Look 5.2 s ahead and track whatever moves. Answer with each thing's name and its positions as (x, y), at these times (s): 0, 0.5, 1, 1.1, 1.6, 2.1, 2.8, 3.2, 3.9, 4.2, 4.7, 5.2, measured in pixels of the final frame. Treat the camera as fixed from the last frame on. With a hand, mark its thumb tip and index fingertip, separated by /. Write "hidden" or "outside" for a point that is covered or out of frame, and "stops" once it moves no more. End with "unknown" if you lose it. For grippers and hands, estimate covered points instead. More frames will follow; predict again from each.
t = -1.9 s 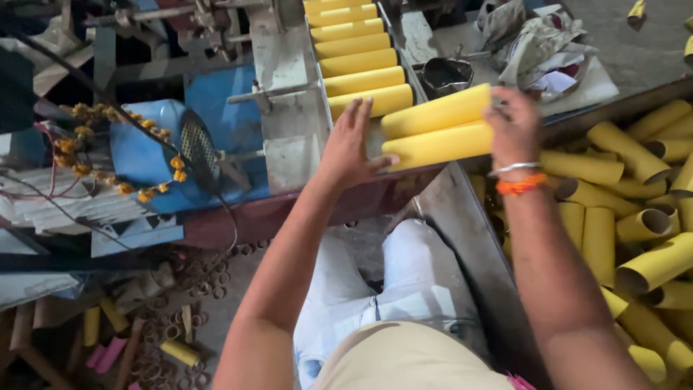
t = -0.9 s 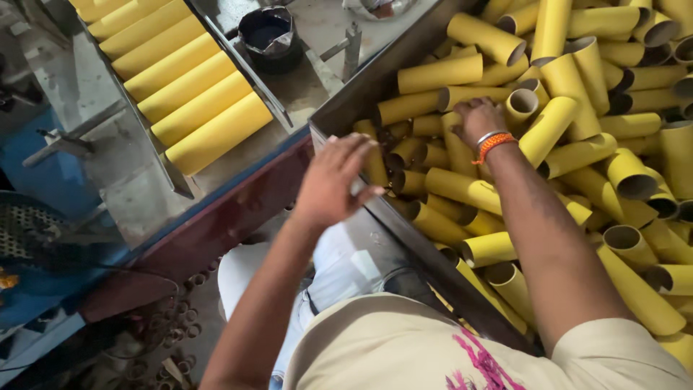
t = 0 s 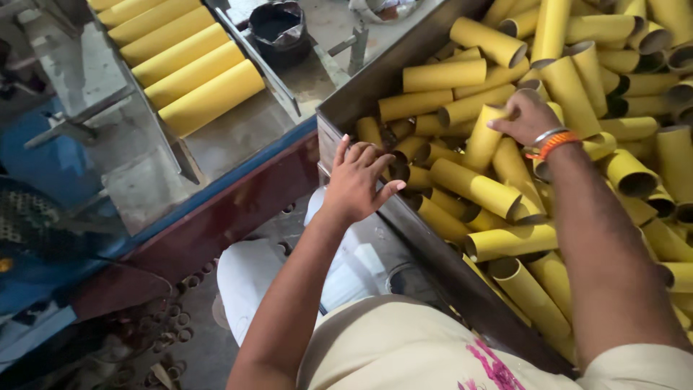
yellow cardboard tube: (485, 135) (396, 90) (235, 131) (229, 128) (155, 41) stops
pair of yellow cardboard tubes: hidden hidden hidden hidden hidden hidden (311, 60) (228, 121) (188, 80) stops
pair of yellow cardboard tubes: hidden hidden hidden hidden hidden hidden hidden hidden hidden hidden (423, 93) (359, 48)
left hand: (402, 184)/(389, 155) (377, 158)/(348, 102) (241, 143)/(227, 102) (249, 138)/(228, 96) (380, 105)/(373, 85) (374, 98)/(366, 83) (310, 133)/(228, 46) (261, 154)/(211, 87) (389, 126)/(378, 102) (386, 125)/(376, 118) (377, 121)/(371, 106) (269, 135)/(206, 102)
right hand: (489, 125)/(508, 111) (429, 111)/(430, 90) (406, 122)/(402, 114) (423, 134)/(421, 125) (391, 153)/(394, 144) (375, 139)/(374, 135) (373, 30)/(363, 18) (281, 76)/(263, 70) (393, 115)/(384, 106) (379, 124)/(367, 111) (404, 122)/(408, 117) (422, 8)/outside

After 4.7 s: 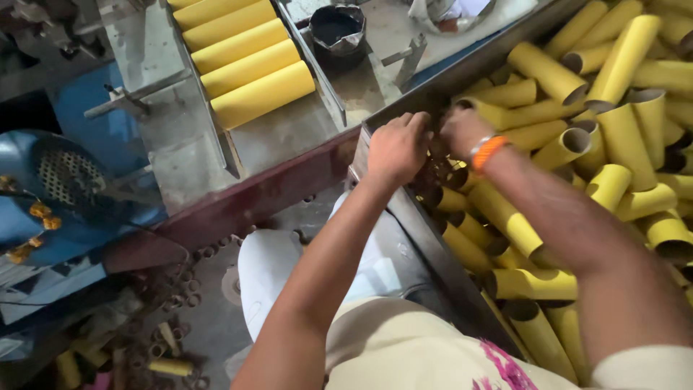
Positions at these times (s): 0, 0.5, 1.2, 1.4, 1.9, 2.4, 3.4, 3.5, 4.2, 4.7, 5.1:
pair of yellow cardboard tubes: (476, 112) (440, 61) (283, 105) (257, 83) stops
pair of yellow cardboard tubes: hidden hidden hidden hidden hidden (529, 144) (303, 110) (297, 107) (264, 88) stops
left hand: (431, 134)/(428, 119) (334, 135)/(281, 93) (309, 146)/(276, 87) (382, 139)/(362, 94) (453, 185)/(445, 163) (454, 170)/(446, 159) (326, 150)/(278, 106) (336, 147)/(281, 87) (371, 128)/(345, 82) (447, 160)/(435, 144) (449, 162)/(436, 144)
right hand: (450, 137)/(453, 133) (511, 32)/(524, 2) (423, 91)/(424, 85) (467, 164)/(464, 156) (536, 159)/(518, 134) (501, 153)/(503, 154) (353, 73)/(351, 46) (345, 76)/(342, 52) (504, 137)/(510, 129) (452, 147)/(445, 135) (451, 170)/(444, 139)

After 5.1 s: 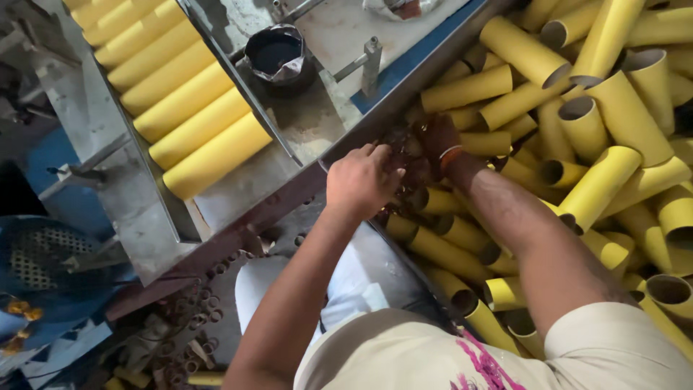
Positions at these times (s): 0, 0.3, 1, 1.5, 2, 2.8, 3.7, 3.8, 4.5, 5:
pair of yellow cardboard tubes: hidden hidden (456, 75) (460, 65) (315, 116) (207, 155) (164, 111) stops
pair of yellow cardboard tubes: hidden hidden hidden hidden hidden hidden (461, 206) (464, 196) (225, 127) (204, 160)
left hand: (402, 172)/(387, 154) (400, 169)/(385, 158) (397, 168)/(382, 162) (390, 168)/(376, 157) (360, 188)/(272, 97) (296, 156)/(254, 116) (404, 211)/(401, 184) (394, 213)/(389, 174) (252, 183)/(168, 111) (261, 171)/(198, 114)
right hand: (431, 157)/(418, 125) (424, 131)/(422, 122) (418, 111)/(413, 100) (452, 85)/(455, 85) (375, 88)/(379, 73) (441, 182)/(443, 168) (474, 211)/(473, 209) (486, 196)/(476, 185) (266, 102)/(247, 91) (444, 131)/(443, 115)

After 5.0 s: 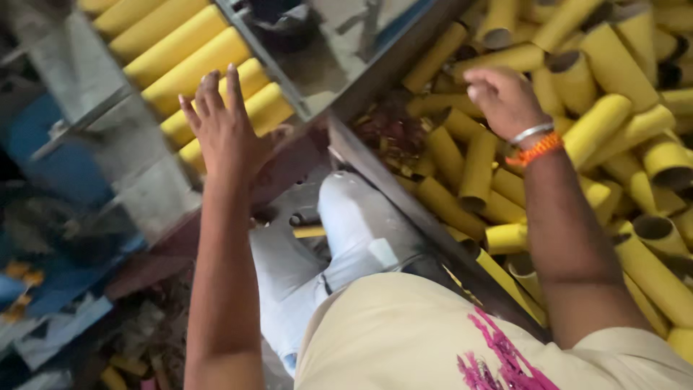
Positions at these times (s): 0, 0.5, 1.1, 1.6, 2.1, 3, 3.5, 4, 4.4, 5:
pair of yellow cardboard tubes: (231, 117) (179, 16) stops
pair of yellow cardboard tubes: hidden hidden (452, 137) (416, 30) (294, 75) (218, 74) stops
pair of yellow cardboard tubes: hidden hidden hidden hidden hidden hidden hidden (452, 166) (463, 71) (298, 70)
left hand: (290, 129)/(233, 63) (441, 150)/(435, 108) (430, 145)/(424, 121) (358, 145)/(301, 106) (245, 133)/(158, 99) (411, 139)/(396, 83) (446, 142)/(444, 108) (431, 156)/(435, 123) (349, 151)/(335, 114) (217, 116)/(161, 84)
right hand: (471, 93)/(469, 78) (466, 137)/(470, 131) (461, 148)/(448, 139) (484, 4)/outside (331, 30)/(324, 7) (485, 139)/(493, 121) (429, 154)/(423, 134) (459, 172)/(449, 172) (527, 41)/(532, 20) (322, 18)/outside

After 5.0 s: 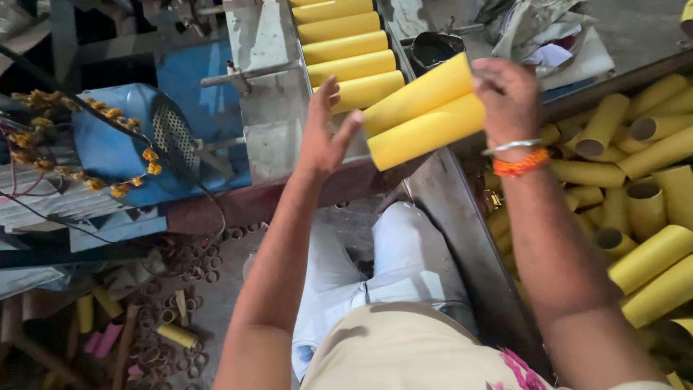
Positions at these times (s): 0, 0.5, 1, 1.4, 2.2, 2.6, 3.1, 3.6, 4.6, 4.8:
pair of yellow cardboard tubes: (424, 112) (372, 122) (355, 83) stops
pair of yellow cardboard tubes: hidden hidden hidden hidden (601, 176) (495, 105) (405, 100) (365, 115) (352, 77) (352, 77)
left hand: (363, 116)/(332, 77) (379, 161)/(368, 105) (526, 207)/(535, 166) (532, 203)/(537, 171) (510, 197)/(515, 169) (386, 102)/(374, 79) (368, 95)/(339, 58) (368, 153)/(362, 99) (520, 192)/(527, 166) (519, 191)/(526, 165)
right hand: (475, 82)/(477, 65) (496, 114)/(496, 109) (499, 228)/(516, 205) (510, 207)/(520, 200) (656, 185)/outside (560, 95)/(588, 73) (449, 78)/(458, 52) (487, 114)/(491, 104) (467, 216)/(465, 194) (444, 207)/(445, 188)

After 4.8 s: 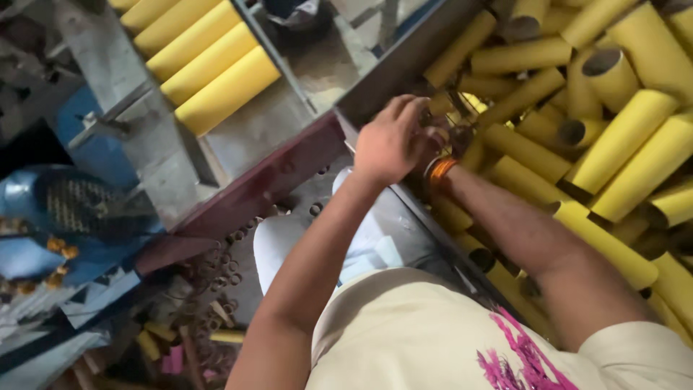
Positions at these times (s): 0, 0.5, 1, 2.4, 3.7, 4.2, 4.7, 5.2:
pair of yellow cardboard tubes: hidden (462, 162) (389, 11) (196, 64) stops
pair of yellow cardboard tubes: hidden hidden hidden hidden (353, 74) (223, 105) (230, 115) (213, 96)
left hand: (429, 132)/(425, 100) (417, 151)/(419, 129) (325, 145)/(306, 121) (435, 127)/(428, 86) (291, 114)/(260, 73) (288, 128)/(211, 58) (287, 133)/(237, 76) (420, 144)/(413, 91)
right hand: (394, 154)/(388, 134) (460, 142)/(454, 134) outside (425, 158)/(422, 148) (458, 21)/outside (306, 53)/(276, 46) (398, 81)/(386, 68) (481, 150)/(483, 134)

